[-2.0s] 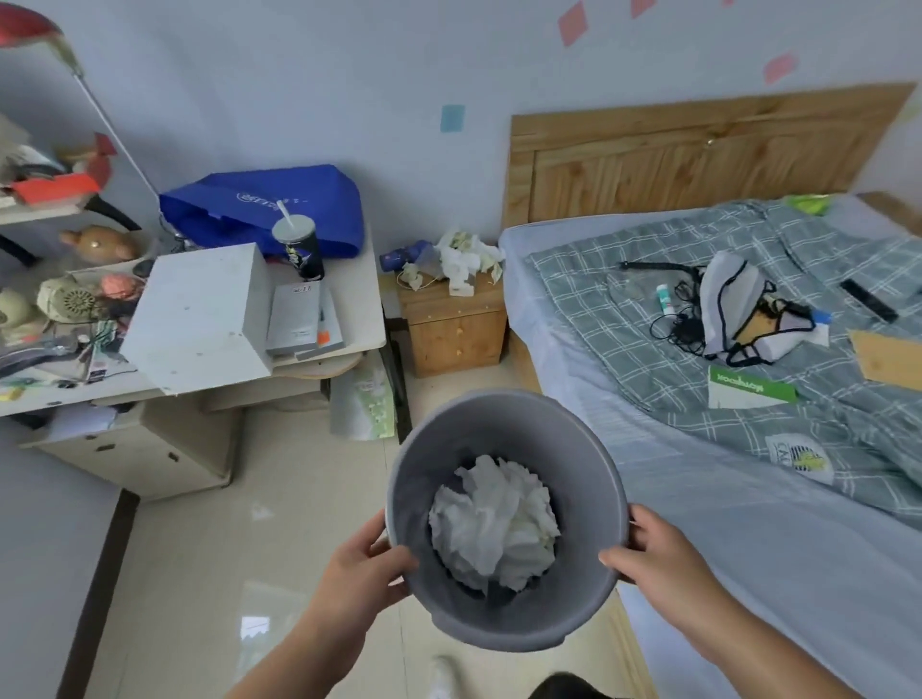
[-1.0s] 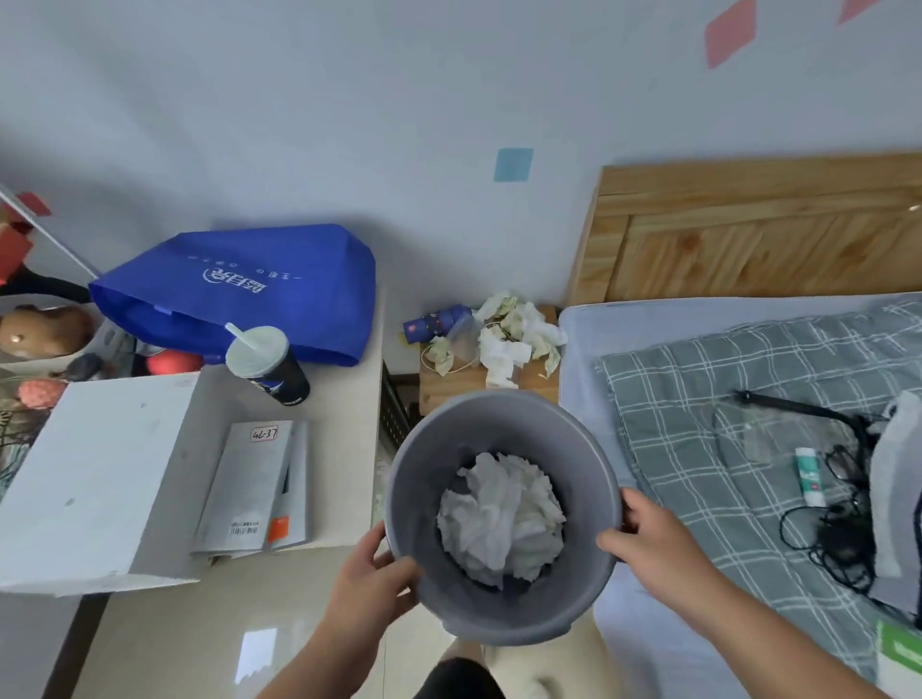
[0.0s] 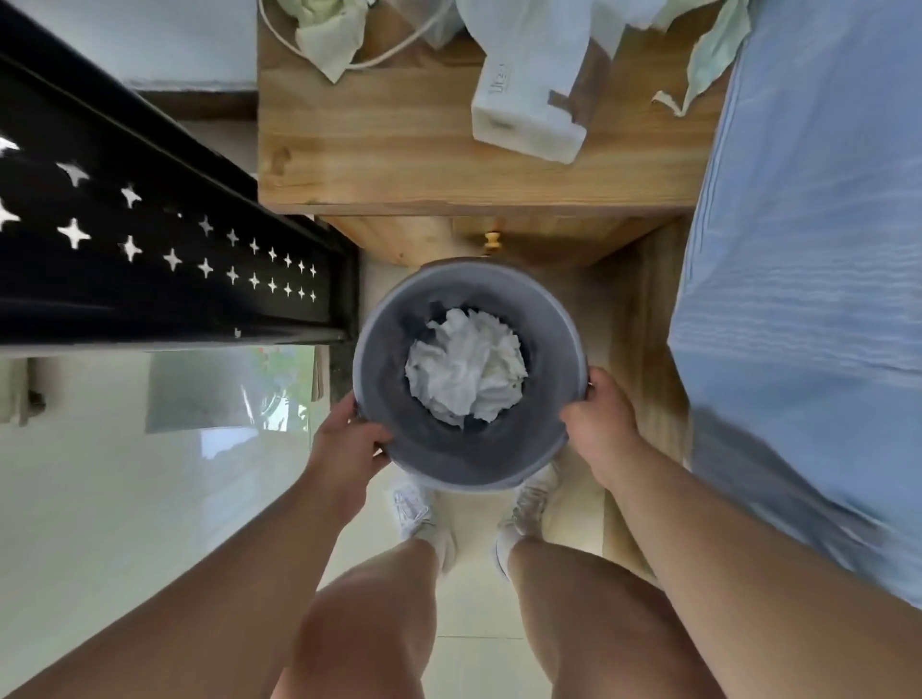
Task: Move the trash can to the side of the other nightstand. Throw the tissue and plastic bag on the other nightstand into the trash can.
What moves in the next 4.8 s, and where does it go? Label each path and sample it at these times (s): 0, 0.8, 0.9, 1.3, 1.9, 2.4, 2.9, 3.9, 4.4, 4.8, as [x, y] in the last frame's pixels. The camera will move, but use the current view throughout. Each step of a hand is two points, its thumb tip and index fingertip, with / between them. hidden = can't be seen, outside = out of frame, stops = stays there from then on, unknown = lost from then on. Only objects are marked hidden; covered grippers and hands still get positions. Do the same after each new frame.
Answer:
white tissue: outside outside outside outside outside [421, 124] [437, 359] hidden hidden hidden
pale green tissue strip: [715, 50] [715, 50] [715, 50] [715, 50] [660, 49] [683, 101] [504, 351] hidden hidden hidden
crumpled pale green tissue: [329, 29] [329, 29] [329, 29] [329, 29] [329, 29] [329, 29] [329, 29] outside [313, 0] [298, 73]
left hand: [386, 446]/[392, 397] [392, 355]/[391, 328] [395, 289]/[392, 263] outside [483, 28]/outside [397, 147]/[412, 100] [429, 392]/[430, 360] outside outside [315, 45]/outside
right hand: [569, 416]/[557, 383] [612, 396]/[617, 342] [656, 333]/[654, 279] outside [667, 58]/[686, 15] [668, 90]/[689, 58] [497, 356]/[514, 333] outside outside outside

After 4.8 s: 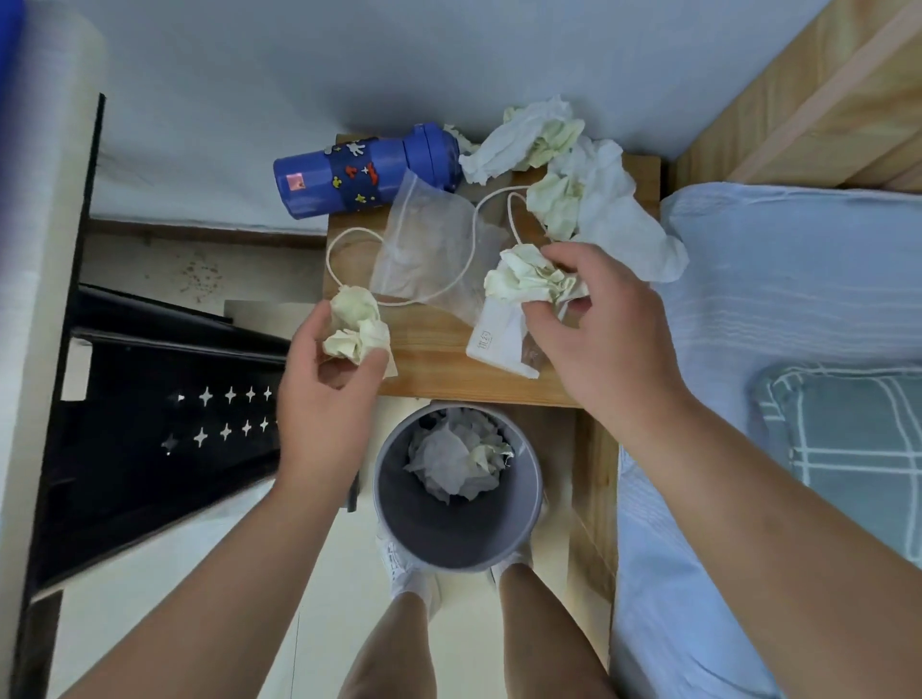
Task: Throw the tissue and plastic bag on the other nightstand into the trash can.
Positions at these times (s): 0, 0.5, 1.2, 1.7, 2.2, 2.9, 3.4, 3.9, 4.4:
crumpled pale green tissue: [357, 329] [432, 484] hidden hidden hidden hidden hidden hidden hidden
pale green tissue ball: [530, 278] [511, 484] hidden hidden hidden hidden hidden hidden hidden
clear plastic bag: [432, 245] [432, 245] [432, 245] [432, 245] [438, 237] [442, 479] [436, 476] [456, 444] [456, 444]
white tissue: [638, 241] [638, 241] [638, 241] [609, 236] [595, 275] [527, 490] [477, 495] [491, 470] [491, 470]
large white tissue: [598, 179] [598, 179] [598, 179] [598, 179] [598, 179] [598, 179] [598, 179] [598, 179] [602, 205]
left hand: [378, 351]/[327, 300] [445, 514]/[420, 453] [449, 438]/[455, 439] [465, 255]/[387, 184] [424, 245]/[432, 272] [433, 488]/[426, 528] [440, 506]/[418, 479] [456, 368]/[468, 375] [558, 204]/[542, 162]
right hand: [530, 298]/[543, 249] [507, 500]/[519, 461] [541, 446]/[542, 420] [589, 259]/[644, 195] [626, 260]/[622, 269] [540, 470]/[536, 483] [489, 512]/[509, 486] [585, 406]/[577, 386] [604, 216]/[639, 165]

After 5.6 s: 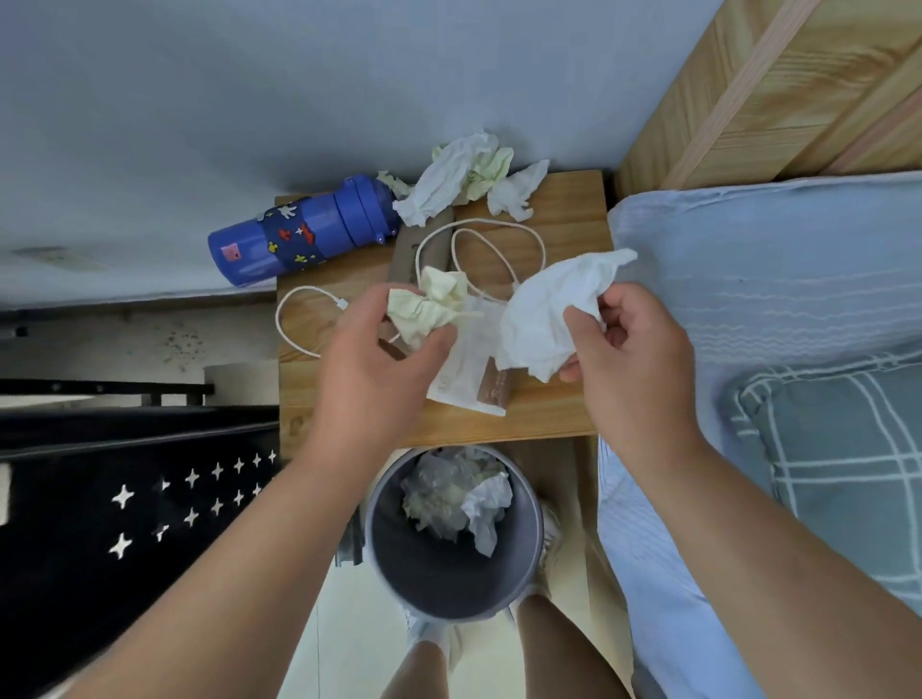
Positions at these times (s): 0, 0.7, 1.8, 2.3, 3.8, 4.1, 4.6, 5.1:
crumpled pale green tissue: [426, 304] [405, 554] [440, 483] [440, 483] hidden hidden hidden hidden
large white tissue: [555, 310] [463, 524] [476, 474] [476, 474] hidden hidden hidden hidden
long white tissue: [442, 179] [442, 179] [442, 179] [463, 181] [435, 547] hidden hidden hidden
small white tissue: [517, 190] [517, 190] [517, 190] [511, 202] [465, 526] hidden hidden hidden
small pale green tissue scrap: [393, 183] [393, 183] [393, 183] [393, 183] [393, 183] [393, 183] [393, 183] [432, 176]
left hand: [446, 323]/[430, 304] [414, 565]/[402, 548] [426, 212]/[421, 204] [448, 187]/[434, 150] [435, 556]/[425, 537] [432, 524]/[435, 510] [410, 273]/[417, 284] [407, 182]/[410, 160]
right hand: [574, 308]/[571, 308] [479, 536]/[476, 543] [543, 193]/[559, 149] [507, 204]/[521, 190] [472, 532]/[487, 517] [493, 512]/[503, 530] [529, 250]/[528, 279] [465, 175]/[494, 146]

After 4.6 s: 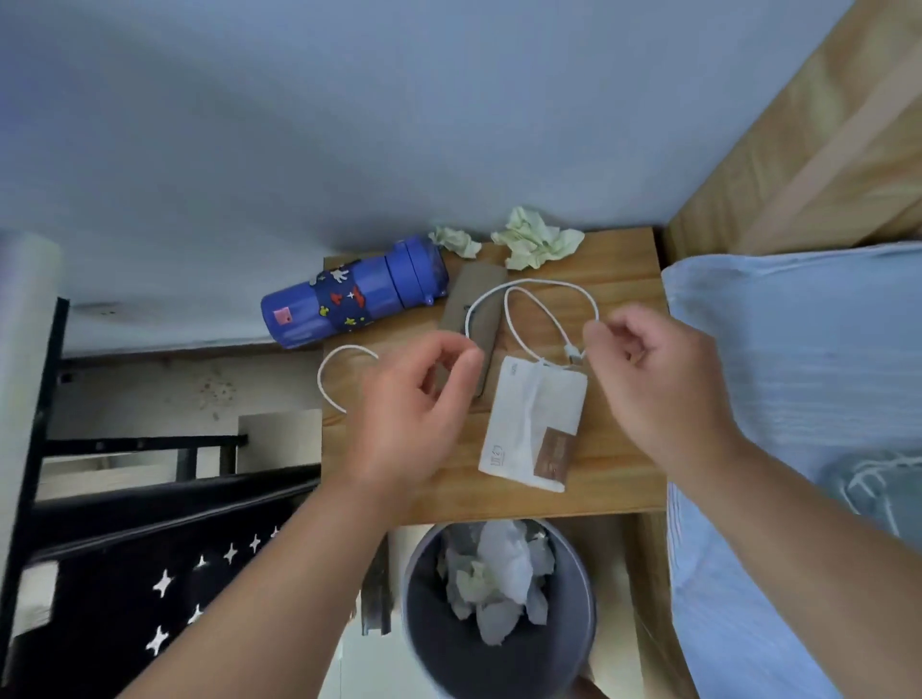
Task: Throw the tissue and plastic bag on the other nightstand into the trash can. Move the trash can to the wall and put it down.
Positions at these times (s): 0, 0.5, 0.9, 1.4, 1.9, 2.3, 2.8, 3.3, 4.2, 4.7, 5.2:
gray plastic trash can: [498, 610] [498, 610] [498, 610] [498, 610] [498, 610] [498, 610] [496, 611] outside hidden hidden hidden
small pale green tissue scrap: [455, 241] [478, 240] [481, 245] [489, 344] [478, 594] hidden hidden hidden hidden hidden hidden
crumpled pale green tissue: [536, 239] [525, 238] [527, 250] [590, 295] [570, 574] [511, 569] [511, 569] hidden hidden hidden hidden
left hand: [469, 350]/[474, 360] [454, 247]/[456, 225] [453, 237]/[453, 240] [480, 348]/[479, 335] [473, 601]/[475, 591] [472, 624]/[470, 616] [412, 619]/[417, 585] outside unknown
right hand: [596, 326]/[593, 355] [514, 240]/[543, 211] [526, 258]/[543, 254] [585, 310]/[589, 314] [562, 607]/[563, 595] [550, 614]/[565, 588] [575, 614]/[576, 596] outside unknown

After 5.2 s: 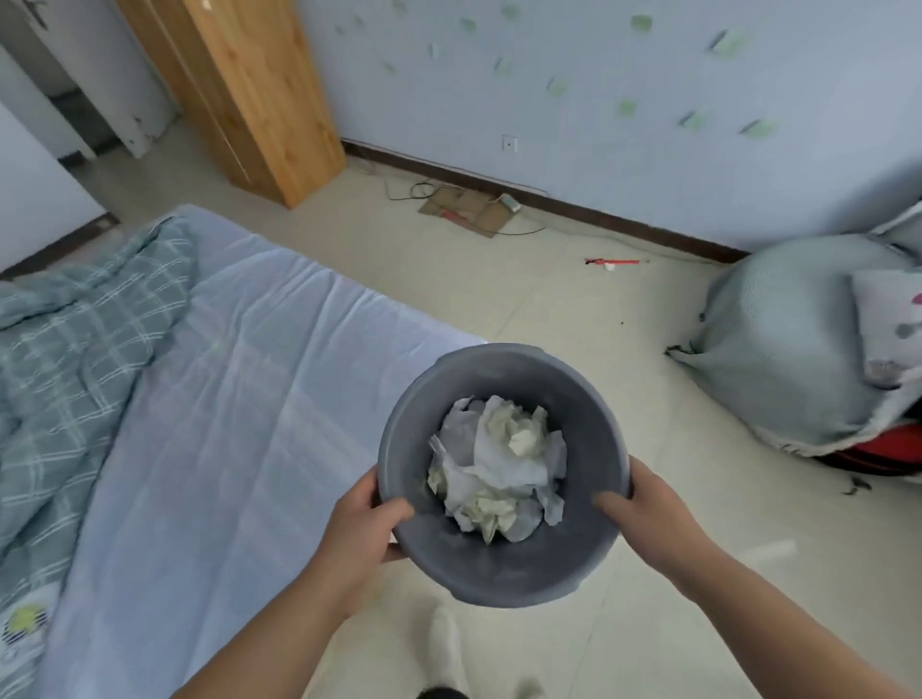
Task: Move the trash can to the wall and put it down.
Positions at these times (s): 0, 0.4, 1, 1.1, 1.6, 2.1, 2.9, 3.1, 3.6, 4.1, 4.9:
gray plastic trash can: [504, 474] [529, 345] [598, 220] [590, 193] [494, 134] [379, 102] [258, 97] [218, 74] [160, 73] [83, 87] outside
left hand: [411, 512]/[424, 469] [458, 367]/[470, 341] [543, 217]/[552, 208] [538, 200]/[545, 191] [460, 146]/[456, 141] [360, 124]/[350, 122] [251, 120]/[243, 117] [209, 95]/[202, 94] [150, 86]/[141, 82] [76, 102]/[69, 102] outside
right hand: [600, 499]/[582, 470] [605, 358]/[592, 351] [653, 241]/[645, 234] [645, 205]/[638, 206] [536, 132]/[532, 137] [411, 91]/[410, 97] [275, 78]/[271, 82] [241, 60]/[232, 60] [185, 64]/[175, 66] [103, 73]/[95, 76] [2, 80]/outside

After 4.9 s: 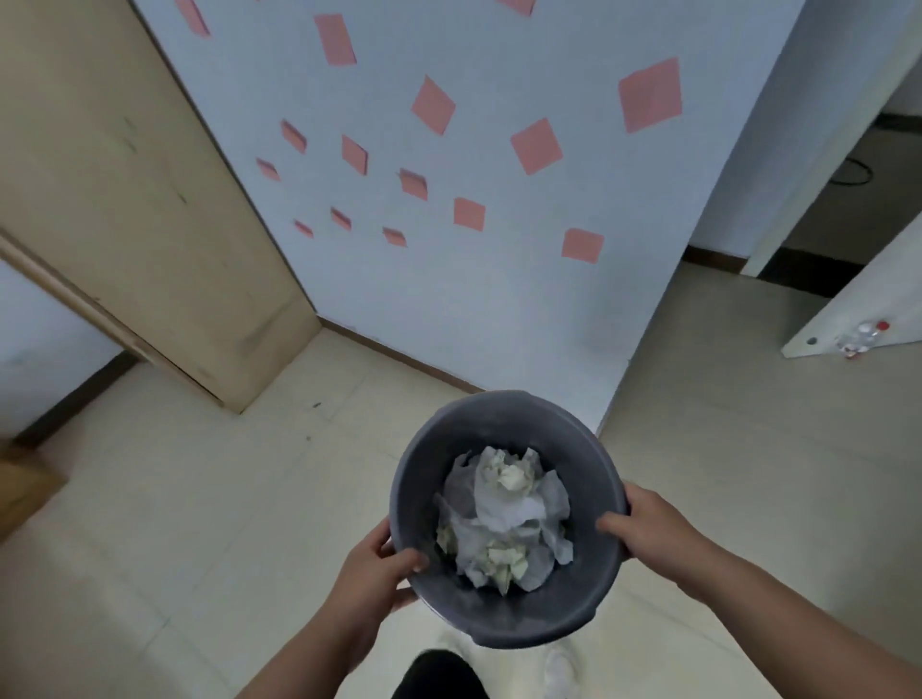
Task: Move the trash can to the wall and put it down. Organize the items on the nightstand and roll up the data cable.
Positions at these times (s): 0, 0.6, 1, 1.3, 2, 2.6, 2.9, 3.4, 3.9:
gray plastic trash can: [509, 519] [496, 389] [503, 407] [508, 415] [507, 416] [507, 416] [507, 416] hidden hidden
left hand: [420, 575]/[430, 524] [441, 410]/[447, 387] [464, 426]/[469, 412] [474, 426]/[476, 418] [440, 371]/[445, 371] [317, 407]/[330, 402] [332, 504]/[342, 491] outside outside
right hand: [605, 529]/[584, 506] [553, 400]/[546, 387] [539, 417]/[535, 408] [538, 423]/[538, 417] [525, 370]/[520, 369] [443, 331]/[439, 337] [409, 349]/[414, 355] [374, 581]/[386, 583] outside

